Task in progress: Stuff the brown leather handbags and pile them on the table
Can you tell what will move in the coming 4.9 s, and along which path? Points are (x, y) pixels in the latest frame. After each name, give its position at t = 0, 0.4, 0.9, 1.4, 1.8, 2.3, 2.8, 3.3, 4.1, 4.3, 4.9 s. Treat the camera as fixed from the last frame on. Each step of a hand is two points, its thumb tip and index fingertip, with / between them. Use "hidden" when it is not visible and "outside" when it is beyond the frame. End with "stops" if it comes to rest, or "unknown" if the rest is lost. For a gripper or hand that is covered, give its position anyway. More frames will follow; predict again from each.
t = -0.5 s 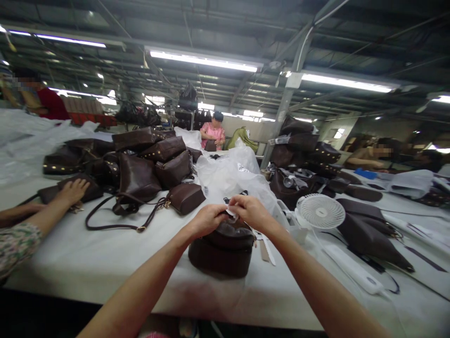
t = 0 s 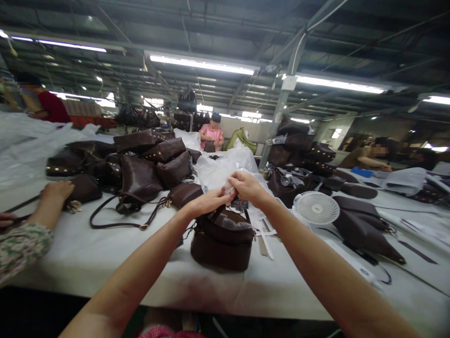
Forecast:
small brown leather handbag: (221, 242) (221, 242) (221, 242) (234, 231) (237, 238) (236, 237) (232, 241) (232, 241) (237, 235) (237, 230) (240, 231)
bundled brown strap with white tie: (228, 195) (228, 203) (229, 199) (229, 204) (233, 201) (230, 218) (222, 219) (226, 222) hidden hidden hidden
left hand: (234, 201)/(232, 208) (235, 206)/(225, 215) (230, 207)/(225, 213) (228, 237)/(234, 230) (230, 239)/(231, 245) (228, 239)/(236, 237) (232, 231)/(239, 229) (232, 232)/(235, 232) (231, 238)/(231, 242) (232, 234)/(231, 239) (230, 237)/(227, 236)
right hand: (229, 181)/(228, 183) (225, 174)/(225, 177) (222, 205)/(227, 185) (233, 207)/(238, 213) (238, 203)/(243, 213) (240, 220)/(246, 226) (237, 224)/(212, 220) (246, 222)/(226, 221) (226, 234)/(227, 236) unknown

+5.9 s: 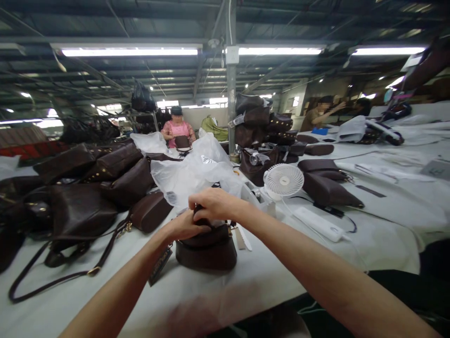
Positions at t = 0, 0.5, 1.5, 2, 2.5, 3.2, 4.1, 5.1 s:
small brown leather handbag: (206, 244) (205, 244) (206, 256) stops
left hand: (209, 227)/(209, 226) (184, 214)/(188, 214) (224, 252)/(223, 248) (227, 255)/(221, 240) (221, 234)/(220, 237) (228, 227)/(233, 229) (225, 235)/(233, 230) (229, 232)/(230, 230)
right hand: (196, 216)/(193, 210) (234, 213)/(231, 216) (224, 229)/(227, 223) (229, 227)/(234, 224) (224, 242)/(224, 239) (237, 228)/(240, 226) (231, 236)/(232, 228) (223, 246)/(226, 224)

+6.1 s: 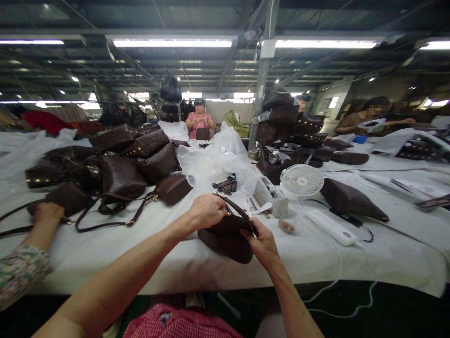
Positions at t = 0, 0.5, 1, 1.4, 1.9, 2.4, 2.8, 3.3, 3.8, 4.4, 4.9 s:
small brown leather handbag: (226, 236) (228, 231) (218, 236) (220, 233) (225, 232) (225, 230) (224, 231) (226, 234) (228, 234) (229, 228) (225, 224)
left hand: (226, 212)/(222, 218) (236, 212)/(232, 218) (227, 208)/(227, 216) (209, 233)/(219, 212) (236, 236)/(231, 235) (232, 238)/(233, 228) (234, 216)/(241, 206) (221, 197)/(228, 195) (226, 213)/(235, 205) (222, 221)/(229, 212) (238, 218)/(242, 209)
right hand: (242, 230)/(241, 223) (260, 219)/(259, 211) (235, 211)/(232, 210) (239, 205)/(236, 207) (240, 196)/(241, 197) (237, 195)/(236, 196) (235, 197)/(233, 199) (233, 197)/(232, 199) (237, 197)/(232, 196) (241, 194)/(240, 196) (239, 205)/(242, 207)

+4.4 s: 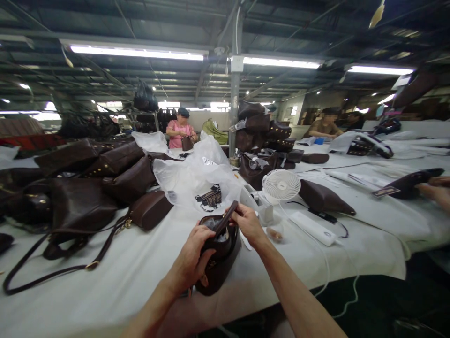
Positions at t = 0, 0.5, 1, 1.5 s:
small brown leather handbag: (217, 255) (212, 252) (214, 265) (210, 266)
left hand: (209, 247)/(215, 237) (226, 244)/(229, 231) (225, 239)/(224, 244) (196, 231)/(198, 236)
right hand: (226, 212)/(226, 213) (226, 226)/(229, 228) (232, 246)/(230, 235) (222, 240)/(225, 248)

